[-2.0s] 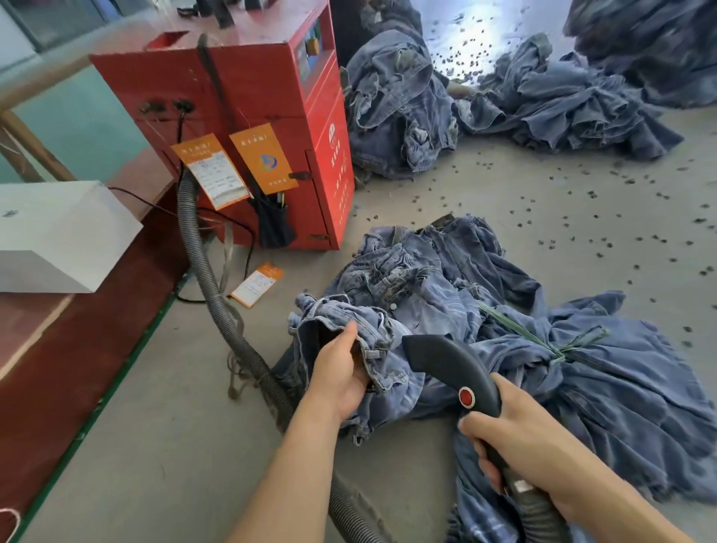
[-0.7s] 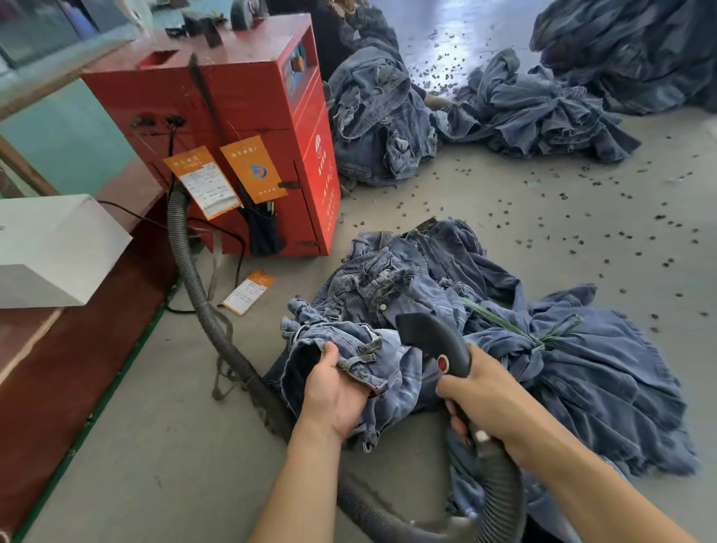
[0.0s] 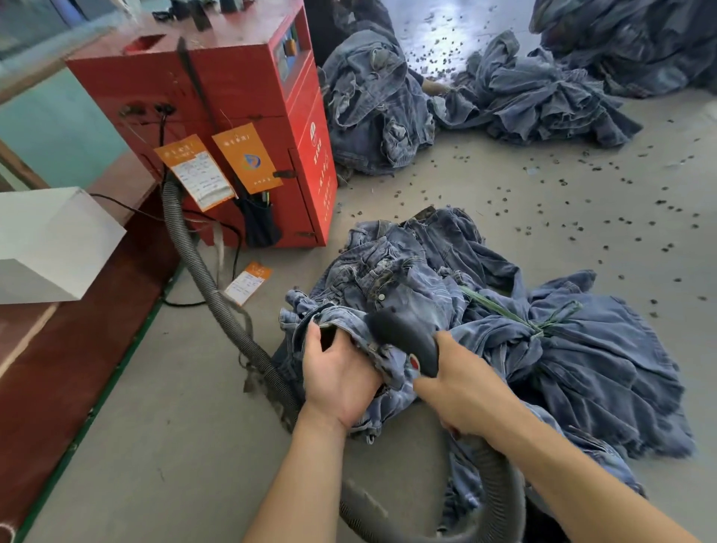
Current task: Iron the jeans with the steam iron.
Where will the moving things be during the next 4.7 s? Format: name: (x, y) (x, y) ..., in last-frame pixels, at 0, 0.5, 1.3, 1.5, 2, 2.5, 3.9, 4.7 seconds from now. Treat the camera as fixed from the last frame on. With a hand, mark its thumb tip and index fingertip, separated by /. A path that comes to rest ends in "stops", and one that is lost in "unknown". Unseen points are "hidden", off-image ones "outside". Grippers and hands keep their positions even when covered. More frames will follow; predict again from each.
black handheld steam iron with hose: (413, 343) (442, 311) (437, 362) (446, 365) (415, 376) (411, 361) (437, 366) (439, 386)
blue jeans with camouflage trim: (367, 358) (362, 364) (359, 364) (357, 369) (351, 372) stops
left hand: (325, 316)/(376, 308) (327, 320)/(339, 317) (331, 314)/(349, 328) (342, 352)/(343, 350) (360, 385)/(344, 362) (346, 388)/(328, 381) (327, 378)/(327, 388) (315, 373)/(320, 374)
right hand: (414, 374)/(425, 362) (437, 346)/(444, 336) (439, 412)/(445, 398) (444, 414)/(453, 401) (416, 419)/(420, 406) (402, 392)/(413, 387) (420, 398)/(431, 391) (431, 429)/(438, 417)

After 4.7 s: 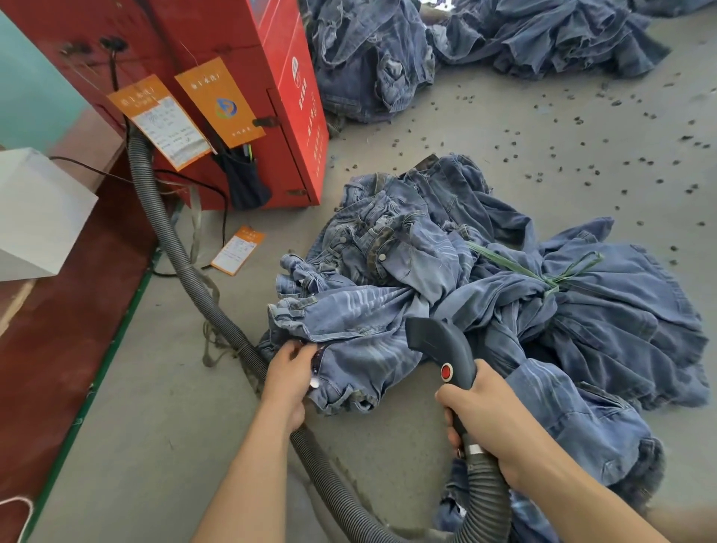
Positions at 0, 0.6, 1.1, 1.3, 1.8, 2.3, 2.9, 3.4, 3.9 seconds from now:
black handheld steam iron with hose: (449, 352) (478, 316) (398, 354) (394, 311) (407, 277) (380, 303) (457, 305) hidden hidden
blue jeans with camouflage trim: (352, 340) (350, 317) (348, 304) (347, 316) (355, 320) (347, 322) (349, 307) (389, 329) hidden
left hand: (315, 341)/(320, 342) (299, 294)/(320, 290) (318, 293)/(347, 290) (308, 290)/(349, 284) (319, 293)/(363, 283) (309, 292)/(349, 279) (325, 261)/(340, 252) (402, 285)/(410, 287) unknown
right hand: (442, 397)/(449, 384) (464, 375)/(480, 364) (397, 405)/(418, 389) (389, 361)/(410, 348) (395, 326)/(417, 310) (380, 348)/(397, 335) (456, 365)/(467, 350) unknown

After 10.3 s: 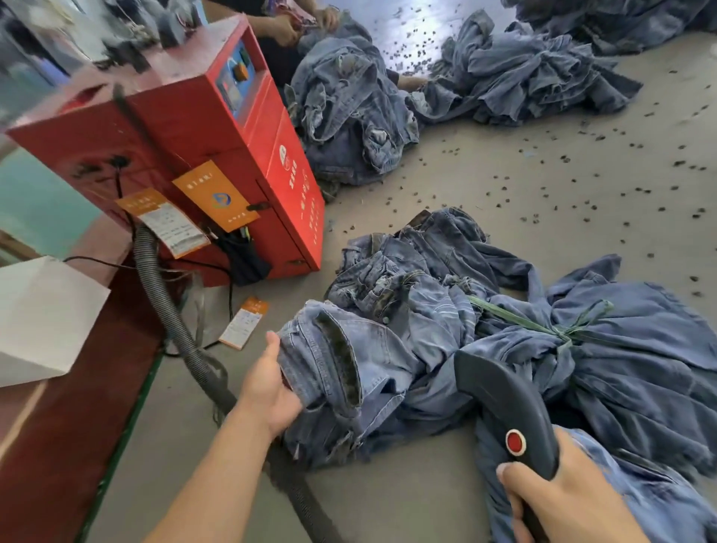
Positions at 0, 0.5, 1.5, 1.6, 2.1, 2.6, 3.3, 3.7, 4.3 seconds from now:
black handheld steam iron with hose: (513, 408) (437, 433) (390, 412) (385, 381) (409, 391) (373, 388) (366, 383) (372, 384) (382, 412)
blue jeans with camouflage trim: (350, 378) (342, 391) (339, 390) (339, 395) (346, 397) (349, 415) (344, 425) (349, 432) (354, 436)
left hand: (278, 333)/(326, 337) (312, 385)/(310, 377) (313, 351)/(348, 353) (310, 351)/(347, 353) (327, 359)/(358, 358) (348, 402)/(362, 379) (333, 415)/(344, 395) (333, 435)/(345, 407) (343, 446)/(354, 411)
right hand: (495, 478)/(520, 467) (424, 494)/(442, 475) (388, 458)/(407, 444) (387, 435)/(396, 416) (404, 438)/(424, 422) (372, 436)/(392, 417) (367, 425)/(381, 419) (384, 434)/(387, 421) (395, 470)/(396, 451)

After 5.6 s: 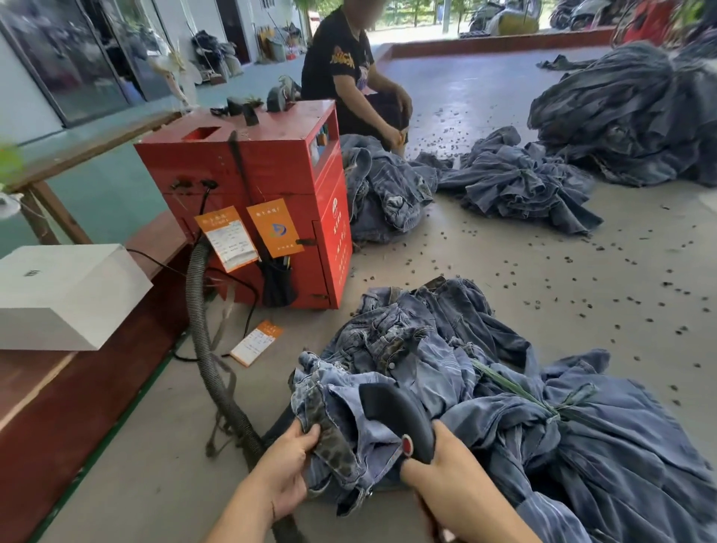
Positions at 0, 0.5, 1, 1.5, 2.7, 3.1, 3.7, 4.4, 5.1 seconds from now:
black handheld steam iron with hose: (406, 418) (391, 442) (400, 448) (403, 449) (401, 433) (396, 424) (381, 419) (423, 393) (433, 434)
blue jeans with camouflage trim: (350, 434) (337, 433) (343, 432) (344, 425) (341, 434) (340, 433) (349, 445) (339, 423) (345, 417)
left hand: (318, 433)/(325, 417) (334, 436)/(337, 429) (326, 418)/(337, 415) (330, 419)/(343, 412) (324, 421)/(337, 412) (325, 422)/(338, 412) (339, 429)/(350, 416) (273, 385)/(313, 392) (351, 453)/(337, 438)
right hand: (398, 460)/(407, 448) (392, 486)/(399, 472) (398, 503)/(405, 480) (399, 486)/(408, 463) (408, 490)/(412, 477) (401, 478)/(405, 463) (384, 458)/(393, 445) (425, 443)/(430, 429) (434, 486)/(439, 472)

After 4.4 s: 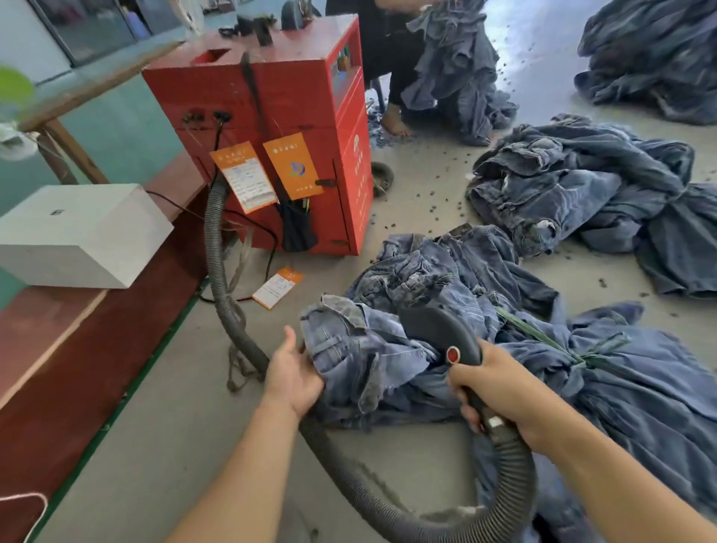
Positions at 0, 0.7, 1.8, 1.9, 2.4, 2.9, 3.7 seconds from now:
black handheld steam iron with hose: (449, 334) (457, 373) (476, 400) (468, 404) (422, 458) (469, 424) (419, 442)
blue jeans with camouflage trim: (361, 360) (366, 356) (375, 425) (373, 426) (351, 433) (368, 430) (355, 432)
left hand: (297, 323)/(335, 332) (373, 388)/(359, 375) (370, 401)/(379, 404) (373, 428)/(369, 425) (343, 433)/(362, 433) (352, 442)/(360, 425) (348, 439)/(353, 416)
right hand: (449, 381)/(455, 368) (455, 421)/(461, 409) (473, 454)/(479, 434) (467, 459)/(472, 437) (434, 514)/(436, 496) (467, 480)/(473, 466) (431, 485)/(442, 469)

